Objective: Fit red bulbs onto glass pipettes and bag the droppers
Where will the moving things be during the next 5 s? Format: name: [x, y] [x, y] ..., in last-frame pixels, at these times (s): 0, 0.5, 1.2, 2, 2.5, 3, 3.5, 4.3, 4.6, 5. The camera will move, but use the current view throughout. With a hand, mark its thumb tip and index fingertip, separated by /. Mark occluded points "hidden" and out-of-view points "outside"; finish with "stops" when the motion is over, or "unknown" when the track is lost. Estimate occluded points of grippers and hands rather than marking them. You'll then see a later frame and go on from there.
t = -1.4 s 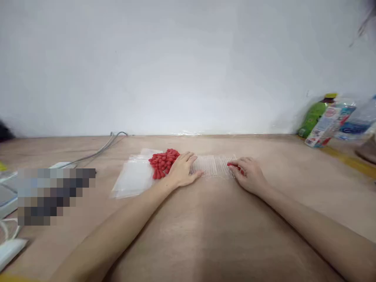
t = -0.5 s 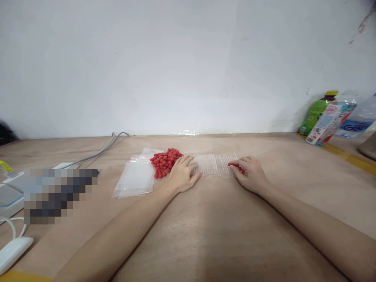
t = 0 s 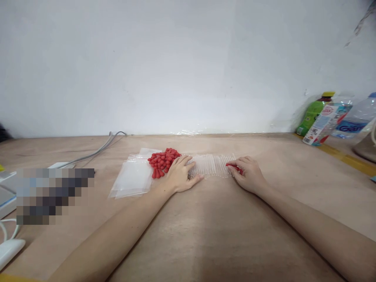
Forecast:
red rubber bulb: [231, 164] [231, 166] [231, 165] [224, 166] [218, 169] [216, 165] [216, 168] stops
clear glass pipette: hidden hidden [191, 165] [207, 165] [208, 169] [206, 166] [206, 167] stops
left hand: [202, 178]/[197, 164] [199, 178]/[198, 165] [188, 164]/[192, 161] [199, 164]/[199, 160] [207, 173]/[210, 169] [202, 168]/[204, 166] [202, 170]/[206, 168] [198, 171]/[207, 170] stops
right hand: [230, 168]/[227, 167] [230, 167]/[226, 167] [230, 167]/[226, 167] [222, 167]/[219, 167] [216, 170]/[215, 171] [216, 167]/[212, 165] [215, 171]/[212, 169] [215, 172]/[212, 172] stops

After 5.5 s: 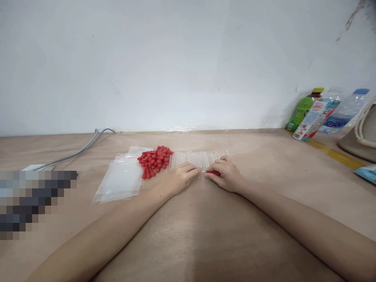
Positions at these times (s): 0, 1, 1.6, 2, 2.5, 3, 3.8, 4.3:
red rubber bulb: [212, 172] [211, 166] [211, 172] [212, 169] [211, 172] [215, 169] [214, 168] [244, 135]
clear glass pipette: [201, 171] [200, 167] [200, 172] [200, 170] [199, 173] [200, 171] [200, 170] [240, 152]
left hand: [195, 174]/[202, 171] [198, 170]/[200, 170] [194, 174]/[198, 174] [198, 172]/[199, 169] [200, 175]/[200, 173] [195, 173]/[198, 170] [196, 172]/[199, 169] [195, 172]/[196, 162]
right hand: [206, 174]/[209, 175] [207, 168]/[206, 168] [207, 174]/[207, 174] [208, 172]/[207, 171] [206, 175]/[205, 175] [210, 172]/[210, 172] [208, 174]/[207, 171] [239, 138]/[237, 140]

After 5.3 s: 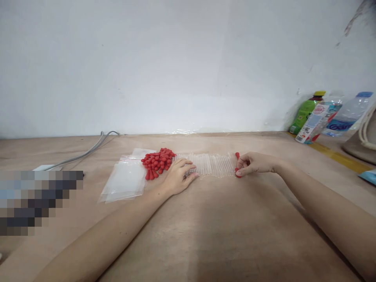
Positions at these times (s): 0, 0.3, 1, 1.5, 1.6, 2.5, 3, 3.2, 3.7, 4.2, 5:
red rubber bulb: [238, 172] [238, 173] [224, 165] [217, 165] [217, 166] [212, 173] [213, 175] [213, 176] [214, 179] [214, 174] [210, 177]
clear glass pipette: hidden hidden hidden [193, 156] [195, 151] [200, 173] [202, 175] stops
left hand: [197, 174]/[198, 168] [195, 171]/[195, 164] [196, 159]/[190, 159] [194, 155]/[188, 158] [193, 155]/[191, 156] [192, 176]/[200, 173] [189, 176]/[203, 174] [192, 177]/[203, 175] [195, 179]/[203, 177] [197, 176]/[199, 175] [200, 179]/[202, 177]
right hand: [238, 176]/[239, 173] [235, 171]/[239, 174] [224, 162]/[226, 163] [215, 169]/[213, 166] [215, 169]/[213, 168] [211, 176]/[207, 174] [211, 177]/[209, 179] [211, 178]/[210, 180] [209, 179]/[211, 180] [210, 177]/[210, 177] [206, 178]/[207, 178]

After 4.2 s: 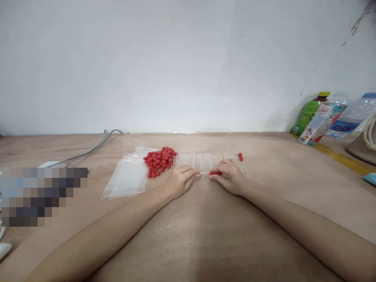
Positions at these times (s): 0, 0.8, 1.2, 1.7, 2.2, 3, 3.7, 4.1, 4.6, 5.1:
red rubber bulb: [216, 173] [212, 176] [213, 172] [234, 142] [241, 158] [241, 155] [246, 156] stops
clear glass pipette: [203, 174] [202, 175] [201, 173] [223, 155] hidden hidden hidden [250, 168] stops
red rubber bulb: hidden hidden hidden hidden hidden hidden hidden hidden [166, 151] [197, 168]
clear glass pipette: hidden hidden hidden hidden hidden hidden [221, 164] [213, 170] stops
left hand: [198, 175]/[201, 174] [202, 178]/[204, 176] [198, 176]/[201, 173] [196, 172]/[199, 160] [199, 177]/[202, 171] [198, 178]/[202, 171] [173, 154]/[169, 151] [168, 156]/[165, 157] [167, 150]/[170, 148] [195, 168]/[196, 165]
right hand: [211, 176]/[211, 176] [207, 177]/[208, 177] [211, 174]/[209, 174] [231, 143]/[230, 133] [241, 154]/[243, 153] [238, 160]/[243, 166] [222, 160]/[225, 163] [217, 172]/[221, 174] [215, 172]/[214, 169] [216, 172]/[215, 172]

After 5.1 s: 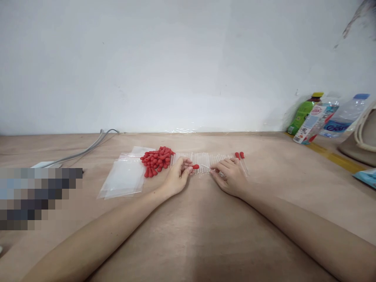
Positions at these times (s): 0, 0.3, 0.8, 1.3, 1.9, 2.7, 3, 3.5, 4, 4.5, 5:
red rubber bulb: [194, 167] [193, 163] [193, 167] [195, 168] [198, 175] [198, 177] [198, 177] [199, 176] [199, 178] [200, 179] [199, 176]
clear glass pipette: [210, 168] [208, 169] [207, 171] [209, 171] [207, 175] stops
left hand: [193, 167]/[193, 164] [191, 165]/[191, 159] [198, 172]/[197, 166] [197, 171]/[194, 167] [199, 177]/[205, 176] [198, 177]/[202, 173] [199, 179]/[201, 175] [201, 179]/[201, 174] [202, 179]/[204, 174] [202, 182]/[207, 177] [201, 180]/[203, 174]
right hand: [212, 171]/[212, 171] [213, 171]/[212, 173] [211, 172]/[210, 173] [213, 174]/[211, 174] [216, 174]/[209, 174] [219, 176]/[207, 174] [218, 176]/[207, 176] [216, 176]/[207, 176] [215, 177]/[206, 174] [213, 180]/[203, 178] [212, 179]/[207, 175]

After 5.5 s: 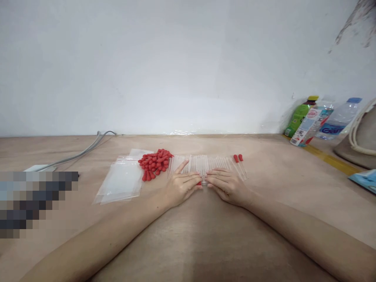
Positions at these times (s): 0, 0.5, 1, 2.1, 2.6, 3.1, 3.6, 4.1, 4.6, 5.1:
red rubber bulb: [199, 183] [198, 173] [232, 157] stops
clear glass pipette: [206, 183] [210, 175] hidden hidden hidden hidden hidden [240, 170] stops
red rubber bulb: hidden hidden hidden hidden [163, 156] [172, 150] [194, 171] [195, 174] [198, 181] [196, 177]
clear glass pipette: hidden hidden hidden hidden [218, 164] [216, 165] [210, 174] [209, 177] [209, 181] [209, 177]
left hand: [203, 186]/[204, 182] [197, 184]/[198, 167] [191, 179]/[194, 172] [192, 179]/[194, 176] [164, 158]/[161, 159] [170, 152]/[172, 152] [196, 175]/[193, 172] [199, 177]/[200, 173] [200, 181]/[204, 182] [201, 180]/[204, 176]
right hand: [211, 186]/[205, 182] [212, 174]/[211, 174] [238, 160]/[238, 162] [235, 164]/[238, 168] [222, 167]/[223, 167] [221, 168]/[218, 166] [216, 176]/[214, 176] [214, 179]/[211, 180] [215, 181]/[209, 182] [214, 179]/[210, 179]

